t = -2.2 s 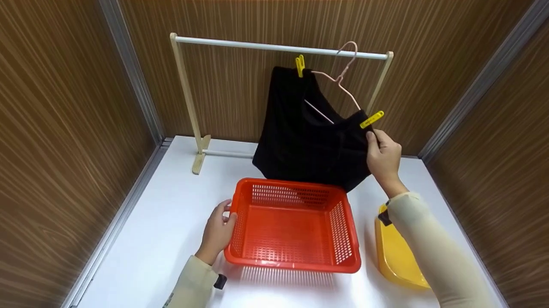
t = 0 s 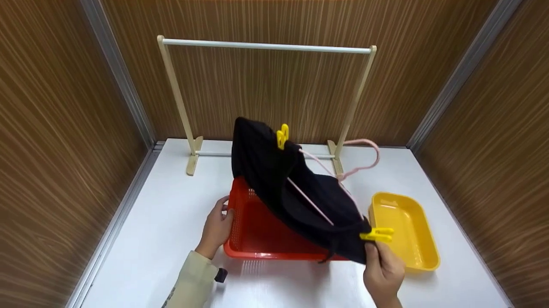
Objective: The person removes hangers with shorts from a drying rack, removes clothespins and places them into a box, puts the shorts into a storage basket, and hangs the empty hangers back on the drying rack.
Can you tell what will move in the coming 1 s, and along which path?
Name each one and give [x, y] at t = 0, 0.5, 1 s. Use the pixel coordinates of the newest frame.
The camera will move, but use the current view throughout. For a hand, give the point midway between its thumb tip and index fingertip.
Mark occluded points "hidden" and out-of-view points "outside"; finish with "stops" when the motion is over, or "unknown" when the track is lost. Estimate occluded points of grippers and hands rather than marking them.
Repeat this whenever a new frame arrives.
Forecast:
black shorts: [290, 198] [292, 226] [282, 228]
pink wire hanger: [335, 182] [333, 211] [334, 195]
yellow clothespin: [377, 234] [384, 268] [383, 245]
yellow clothespin: [282, 137] [271, 164] [274, 159]
right hand: [373, 240] [380, 267] [378, 251]

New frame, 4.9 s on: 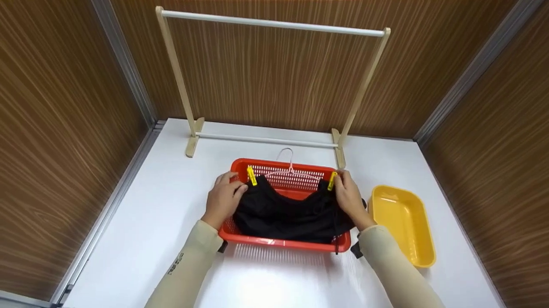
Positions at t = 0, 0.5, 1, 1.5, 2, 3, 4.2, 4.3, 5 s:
left hand: [251, 184] [250, 183] [251, 185] [250, 185] [251, 187] [251, 186] [258, 193] stops

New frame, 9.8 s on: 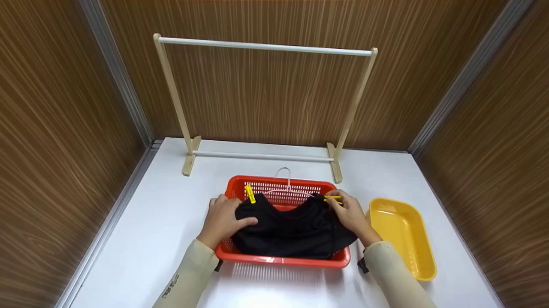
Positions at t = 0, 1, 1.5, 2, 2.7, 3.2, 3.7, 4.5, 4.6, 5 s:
right hand: [331, 195] [333, 199] [330, 200] [342, 192] [334, 194] [334, 193] [333, 193] [335, 194] [336, 194] [340, 189]

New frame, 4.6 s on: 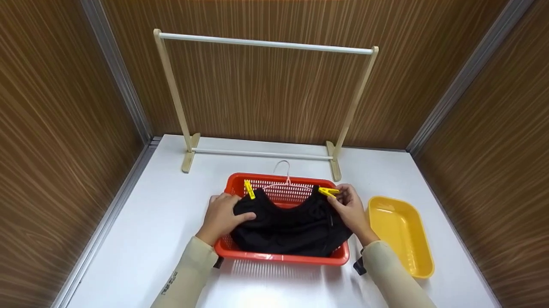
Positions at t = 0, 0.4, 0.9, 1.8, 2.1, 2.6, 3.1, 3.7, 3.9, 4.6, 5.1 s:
yellow clothespin: [329, 192] [331, 190] [388, 192] [396, 218] [390, 222] [394, 224] [391, 227] [387, 231] stops
right hand: [335, 191] [339, 187] [387, 189] [396, 217] [391, 222] [393, 223] [371, 191] [331, 191] stops

